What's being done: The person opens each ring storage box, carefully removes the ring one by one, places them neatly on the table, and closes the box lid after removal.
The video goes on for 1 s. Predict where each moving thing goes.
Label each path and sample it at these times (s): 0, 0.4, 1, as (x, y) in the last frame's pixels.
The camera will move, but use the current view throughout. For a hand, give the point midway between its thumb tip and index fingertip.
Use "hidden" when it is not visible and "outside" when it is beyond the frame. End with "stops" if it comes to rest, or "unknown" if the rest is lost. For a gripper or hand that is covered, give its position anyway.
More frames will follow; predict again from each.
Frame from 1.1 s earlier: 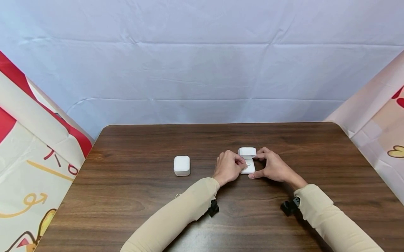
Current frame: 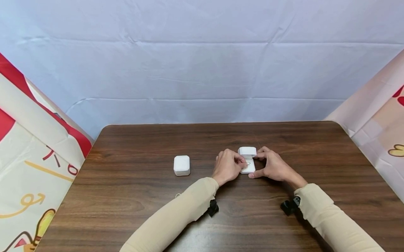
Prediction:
silver ring: (247, 165) (247, 165) (244, 175)
left hand: (251, 164) (250, 166) (247, 175)

